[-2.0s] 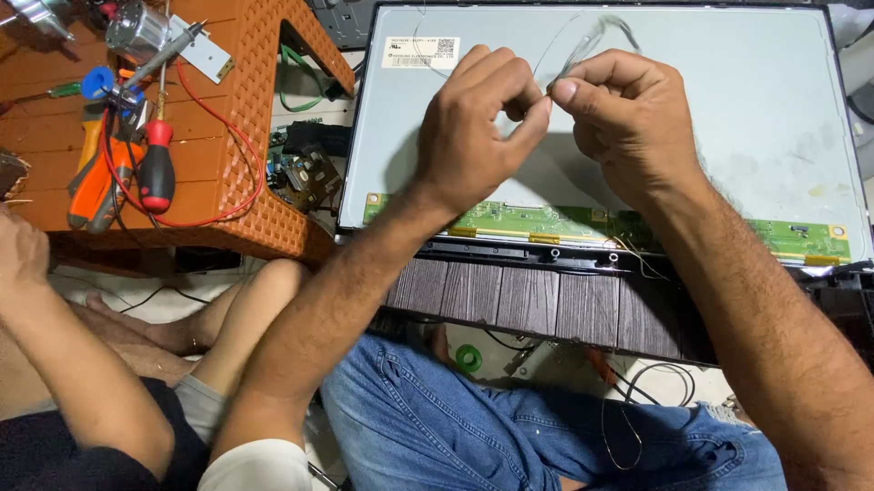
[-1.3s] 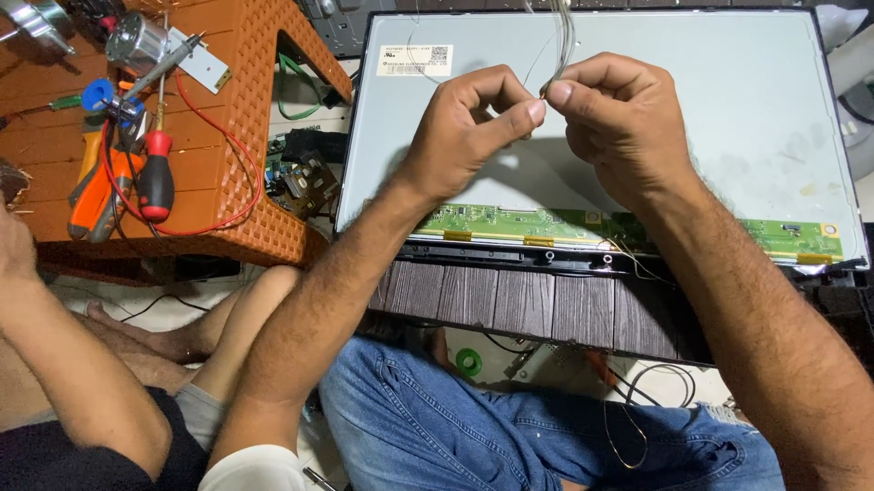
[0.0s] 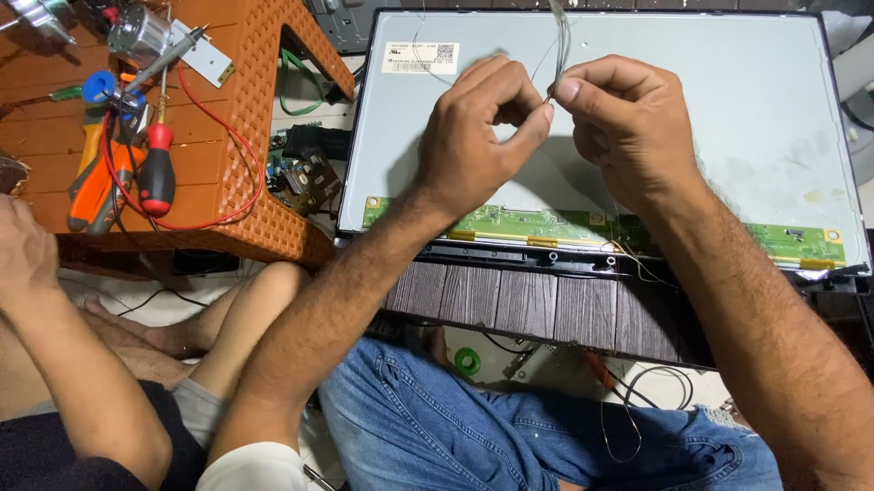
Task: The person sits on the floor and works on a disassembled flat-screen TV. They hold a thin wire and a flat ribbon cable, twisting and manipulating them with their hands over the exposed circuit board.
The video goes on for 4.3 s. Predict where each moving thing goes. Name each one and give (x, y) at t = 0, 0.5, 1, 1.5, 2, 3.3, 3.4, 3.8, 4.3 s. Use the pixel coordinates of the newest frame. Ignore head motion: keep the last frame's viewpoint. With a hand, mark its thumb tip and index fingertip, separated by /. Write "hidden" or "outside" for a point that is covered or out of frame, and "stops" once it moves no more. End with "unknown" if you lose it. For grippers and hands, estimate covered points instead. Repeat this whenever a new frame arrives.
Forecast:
grey multi-wire cable with white connectors: (563, 41) (599, 47) (602, 69) (603, 69) (600, 66) (620, 68) (621, 66) (616, 66) (593, 56)
left hand: (548, 107)/(526, 126) (553, 103)/(547, 97) (557, 108)/(558, 89) (549, 100)/(541, 105) (537, 99)/(540, 93) (548, 104)/(555, 101) (530, 78)/(554, 90) (545, 108)/(543, 122) (544, 95)/(538, 111)
right hand: (561, 86)/(563, 95) (562, 88)/(570, 102) (561, 97)/(567, 110) (554, 101)/(557, 107) (544, 107)/(540, 104) (554, 86)/(565, 112) (555, 86)/(571, 110) (554, 89)/(567, 113) (551, 93)/(554, 100)

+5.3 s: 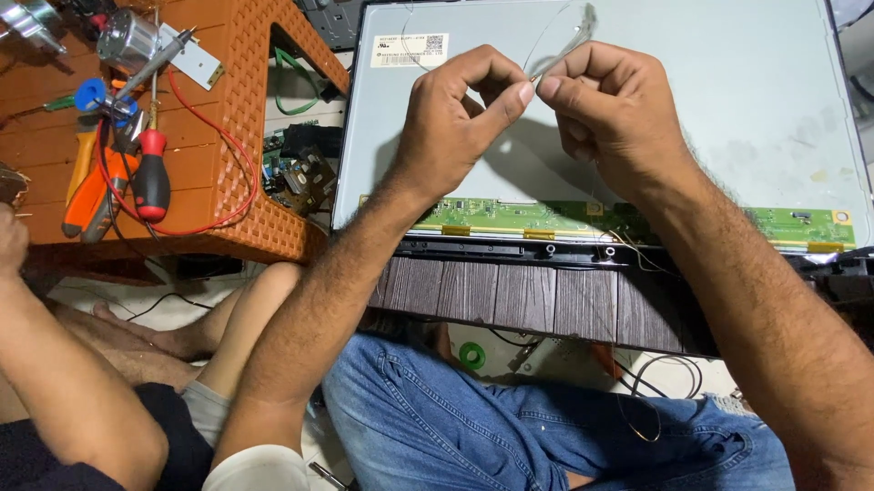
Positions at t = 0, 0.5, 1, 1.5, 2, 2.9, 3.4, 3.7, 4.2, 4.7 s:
grey multi-wire cable with white connectors: (569, 44) (563, 36) (571, 36) (569, 32) (605, 53) (594, 45) (571, 45) (494, 1) outside outside
long thin copper wire: (613, 293) (612, 294) (612, 295) (610, 294) (610, 293) (608, 290) (602, 278) (586, 231) (525, 182) (590, 295)
left hand: (530, 86)/(525, 101) (529, 89)/(521, 98) (531, 92)/(522, 102) (530, 100)/(517, 106) (534, 105)/(529, 104) (528, 96)/(518, 105) (510, 76)/(512, 76) (464, 38)/(464, 36) (427, 22)/(432, 26) (451, 31)/(452, 30)
right hand: (540, 82)/(550, 94) (540, 82)/(545, 93) (541, 85)/(551, 96) (537, 86)/(549, 97) (537, 86)/(560, 95) (542, 79)/(551, 93) (532, 87)/(538, 93) (523, 113)/(528, 116) (515, 179)/(481, 165) (573, 282)/(553, 290)

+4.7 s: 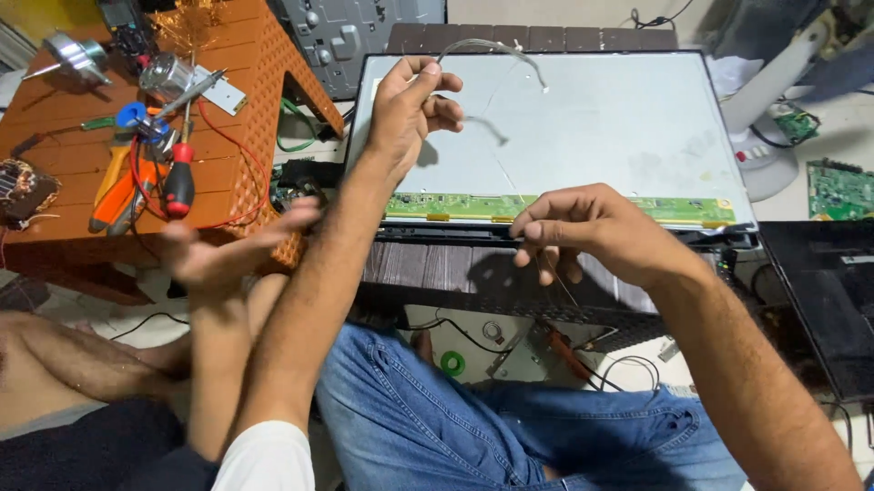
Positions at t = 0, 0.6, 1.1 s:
grey multi-wire cable with white connectors: (475, 42) (385, 11) (401, 7)
long thin copper wire: (539, 239) (548, 208) (661, 159)
left hand: (436, 67)/(437, 67) (374, 59)/(378, 62) (383, 66)/(388, 67)
right hand: (527, 229)/(514, 239) (608, 260)/(592, 268) outside/(833, 195)

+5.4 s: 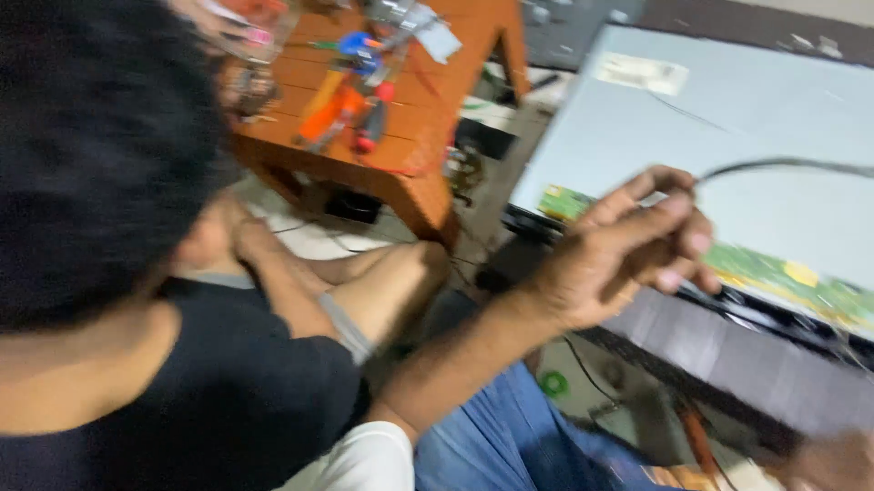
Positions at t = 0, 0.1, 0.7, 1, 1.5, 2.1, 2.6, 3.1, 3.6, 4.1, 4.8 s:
grey multi-wire cable with white connectors: (765, 162) (815, 179) (866, 346) (833, 292) (768, 253) (746, 209) (724, 90) (586, 73) (615, 84) (636, 89) (703, 120)
long thin copper wire: hidden (666, 440) (776, 381) (774, 391) (727, 436) (738, 434) (687, 356) (684, 326) outside outside (679, 368)
left hand: (676, 211)/(692, 199) (694, 227)/(709, 211) (739, 323)/(741, 318) (716, 294)/(720, 285) (683, 259)/(678, 250) (645, 223)/(647, 216) (509, 132)/(523, 125) (512, 121)/(511, 120) (529, 132)/(527, 132) (544, 135)/(542, 134) (517, 113)/(517, 114)

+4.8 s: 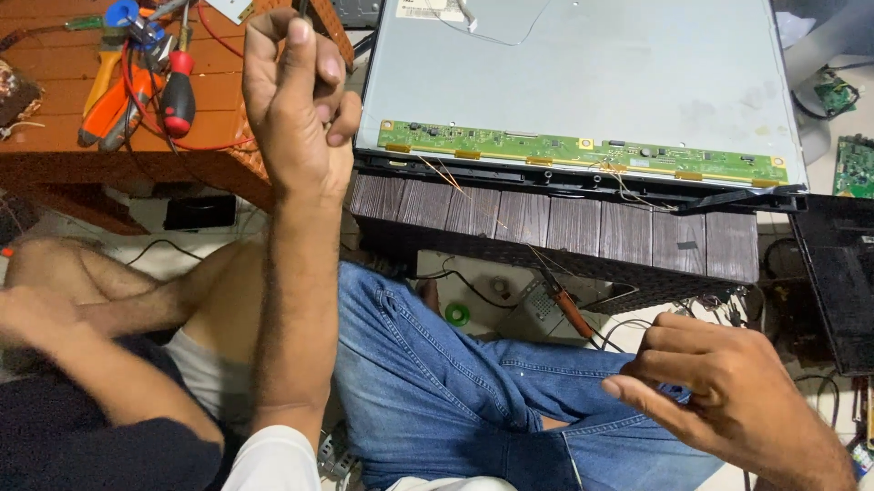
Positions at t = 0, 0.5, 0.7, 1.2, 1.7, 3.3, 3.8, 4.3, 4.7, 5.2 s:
grey multi-wire cable with white connectors: (462, 8) (468, 10) (471, 9) (315, 13) (350, 8) (333, 0) outside (531, 69) (608, 97) (582, 135)
long thin copper wire: (526, 245) (612, 180) (793, 197) (461, 176) (624, 299) (674, 197) (640, 187) (600, 174) (561, 162) (561, 160)
left hand: (299, 28)/(301, 31) (299, 38)/(301, 36) (331, 54)/(329, 52) (310, 32)/(310, 36) (334, 42)/(333, 48) (319, 46)/(322, 42) (315, 40)/(333, 40) (475, 92)/(483, 92) (550, 112)/(547, 115) (549, 151)/(558, 141)
right hand: (613, 388)/(656, 404) (668, 303)/(735, 203) outside (619, 343)/(629, 333) (852, 442)/(862, 453) (862, 310)/(846, 242) unknown

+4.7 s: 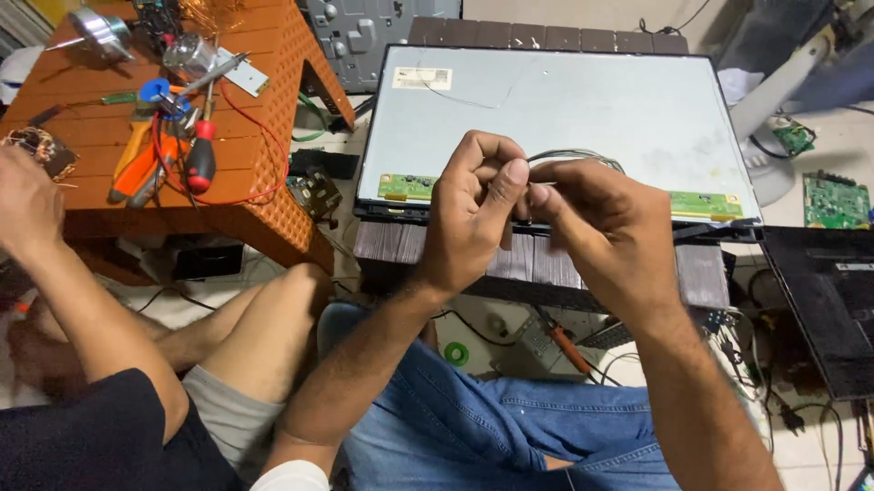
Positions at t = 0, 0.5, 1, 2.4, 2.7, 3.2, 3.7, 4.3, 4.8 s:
grey multi-wire cable with white connectors: (567, 153) (552, 182) (548, 204) (566, 186) (562, 115) (582, 57) (588, 66) (584, 69) (593, 67)
long thin copper wire: (535, 205) (537, 203) (541, 224) (542, 164) (539, 99) (583, 131) (581, 122) (587, 135) (612, 124)
left hand: (521, 166)/(521, 168) (525, 196)/(533, 188) (536, 205)/(536, 205) (528, 175)/(533, 176) (523, 106)/(527, 115) (534, 50)/(536, 62) (540, 56)/(538, 62) (535, 63)/(533, 70) (533, 59)/(541, 79)
right hand: (532, 194)/(524, 182) (546, 204)/(546, 201) (547, 225)/(548, 222) (547, 161)/(549, 154) (549, 87)/(550, 85) (545, 51)/(545, 54) (551, 57)/(549, 72) (543, 70)/(542, 70) (552, 65)/(557, 80)

